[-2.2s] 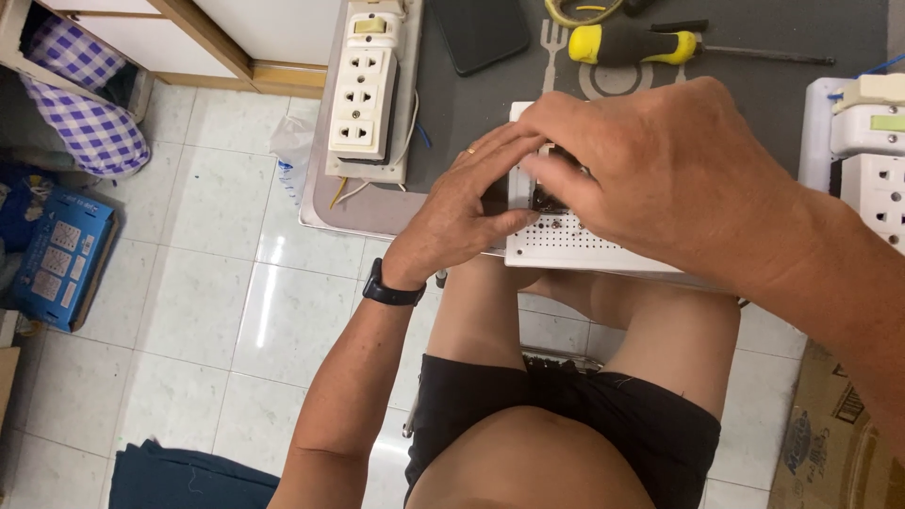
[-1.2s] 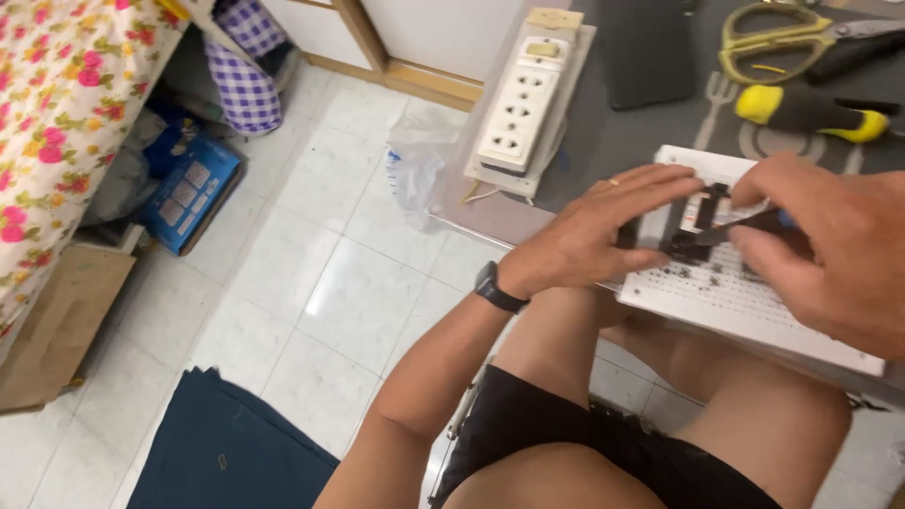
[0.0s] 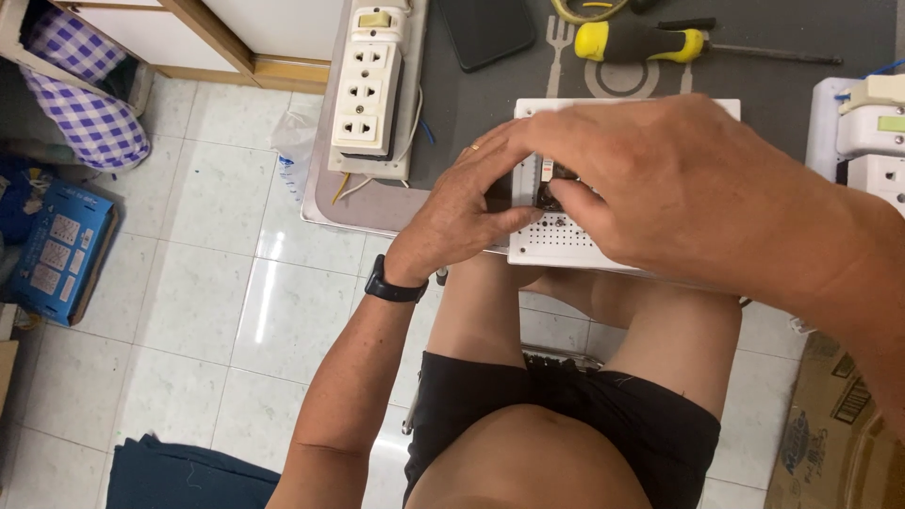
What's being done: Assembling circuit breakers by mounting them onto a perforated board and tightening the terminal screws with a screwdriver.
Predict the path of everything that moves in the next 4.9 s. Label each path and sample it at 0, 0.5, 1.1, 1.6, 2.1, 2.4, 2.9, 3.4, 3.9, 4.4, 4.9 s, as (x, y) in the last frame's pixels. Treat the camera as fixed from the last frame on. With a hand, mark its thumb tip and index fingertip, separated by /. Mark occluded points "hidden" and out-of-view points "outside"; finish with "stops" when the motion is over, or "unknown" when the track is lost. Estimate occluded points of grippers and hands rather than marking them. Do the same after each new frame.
right hand: (581, 166)/(527, 159) (560, 161)/(536, 137) (585, 157)/(584, 153) (555, 163)/(565, 132) (581, 154)/(573, 148) (586, 170)/(536, 133) (565, 172)/(536, 138) (588, 172)/(528, 129) (567, 165)/(583, 167) (591, 167)/(521, 151) (570, 153)/(580, 147)

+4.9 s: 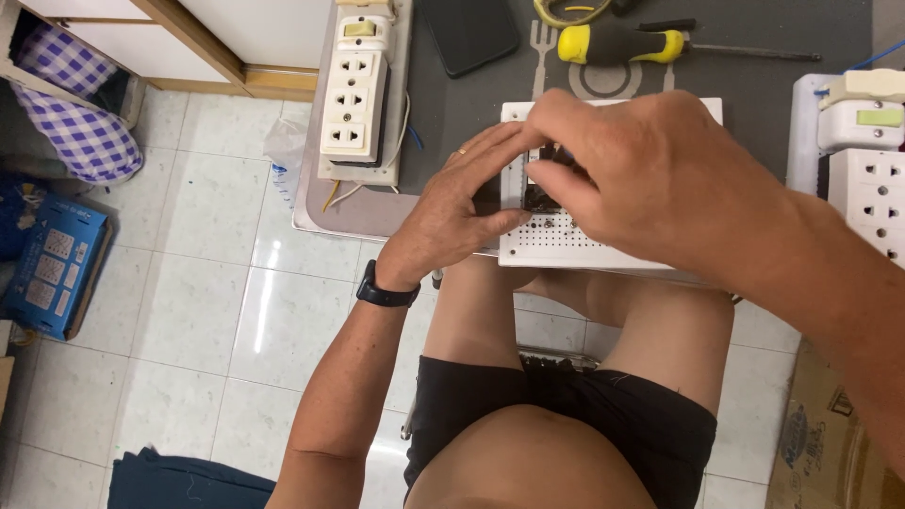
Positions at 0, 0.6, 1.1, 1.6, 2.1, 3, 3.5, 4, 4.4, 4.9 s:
black precision screwdriver with blue cap: hidden (566, 173) (568, 168) (559, 172) (569, 160) (621, 210) (609, 210) (593, 198) stops
right hand: (551, 156)/(560, 150) (571, 177)/(596, 150) (552, 189)/(611, 159) (558, 189)/(601, 155) (539, 172)/(597, 145) (611, 173)/(627, 149) (593, 177)/(605, 159) (562, 196)/(563, 163) (583, 198)/(555, 170) (556, 193)/(564, 170)

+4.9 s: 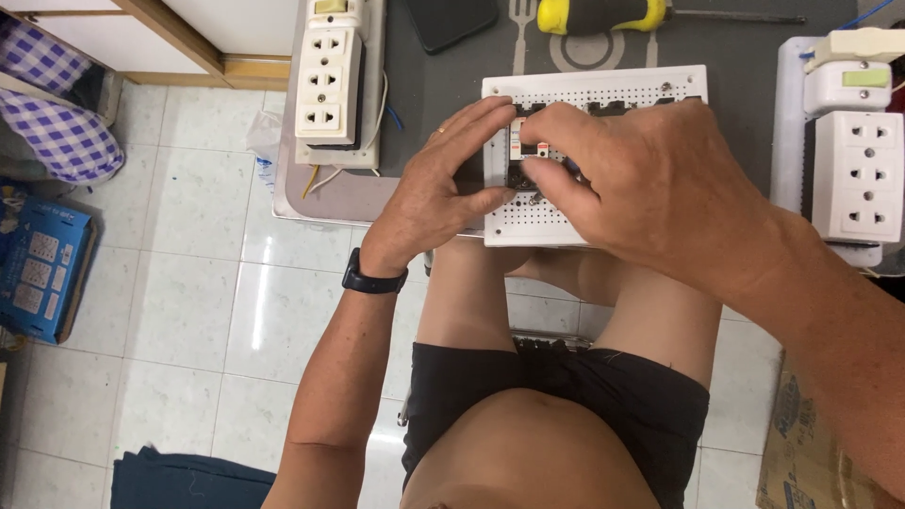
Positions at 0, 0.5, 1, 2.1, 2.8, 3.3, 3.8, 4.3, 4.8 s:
black precision screwdriver with blue cap: (570, 168) (558, 175) (557, 176) (557, 173) (569, 189) (563, 174) (592, 168) (622, 157) (602, 168)
right hand: (537, 167)/(542, 141) (551, 164)/(525, 137) (552, 177)/(512, 129) (568, 171)/(508, 126) (574, 196)/(517, 164) (523, 180)/(531, 140) (575, 155)/(584, 171) (594, 145)/(625, 159) (583, 156)/(591, 170)

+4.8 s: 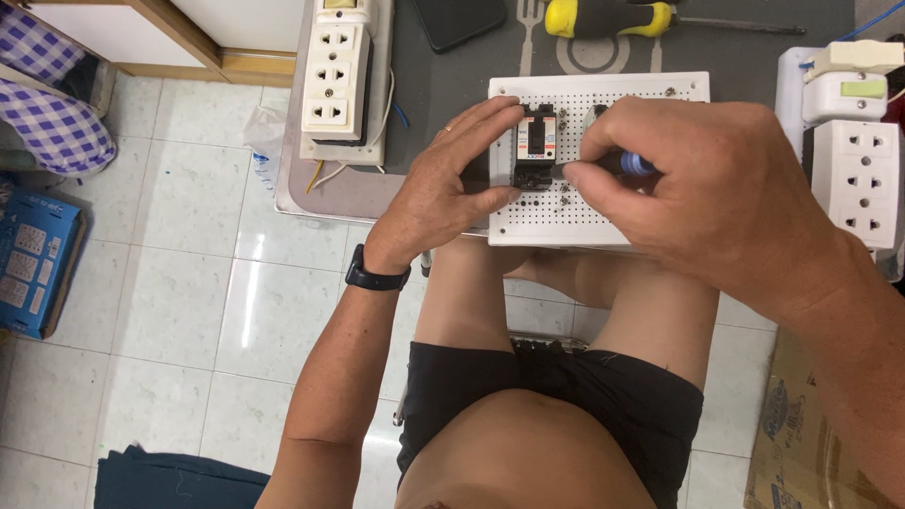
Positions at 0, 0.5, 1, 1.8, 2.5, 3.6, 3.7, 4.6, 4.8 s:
black precision screwdriver with blue cap: (611, 165) (620, 201) (641, 190) (635, 196) (663, 214) (635, 164) (609, 148) (613, 141) (575, 139)
right hand: (592, 154)/(600, 168) (649, 189)/(641, 199) (683, 169)/(658, 191) (674, 175)/(651, 195) (689, 218)/(685, 218) (616, 140)/(628, 154) (606, 138)/(599, 140) (575, 130)/(614, 156) (584, 141)/(553, 129)

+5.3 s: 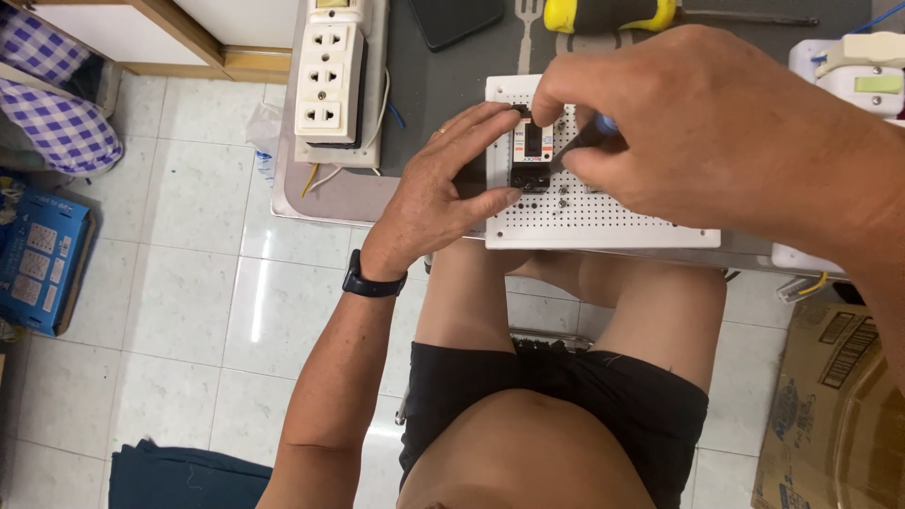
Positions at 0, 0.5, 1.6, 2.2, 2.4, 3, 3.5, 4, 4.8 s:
black precision screwdriver with blue cap: (585, 139) (569, 148) (561, 152) (567, 145) (565, 149) (558, 161) (576, 143) (569, 144) hidden
right hand: (586, 148)/(562, 125) (556, 136)/(535, 118) (557, 148)/(542, 127) (544, 142)/(554, 133) (549, 128)/(558, 112) (567, 166)/(495, 135) (541, 142)/(563, 124) (541, 139)/(545, 100) (541, 136)/(553, 112)

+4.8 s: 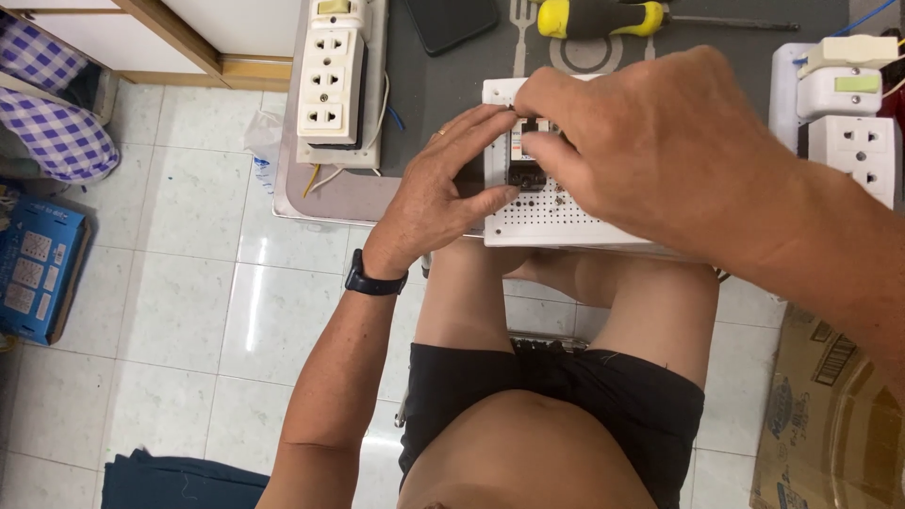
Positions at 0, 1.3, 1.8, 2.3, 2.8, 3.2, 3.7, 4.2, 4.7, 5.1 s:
black precision screwdriver with blue cap: hidden (560, 151) (556, 155) (573, 129) hidden hidden hidden (577, 137) (573, 146) (553, 158)
right hand: (538, 136)/(549, 113) (568, 154)/(499, 135) (575, 149)/(483, 139) (529, 116)/(568, 114) (544, 142)/(541, 117) (554, 143)/(535, 135) (535, 132)/(562, 133) (534, 149)/(606, 126) (573, 149)/(615, 129) (540, 145)/(515, 116)

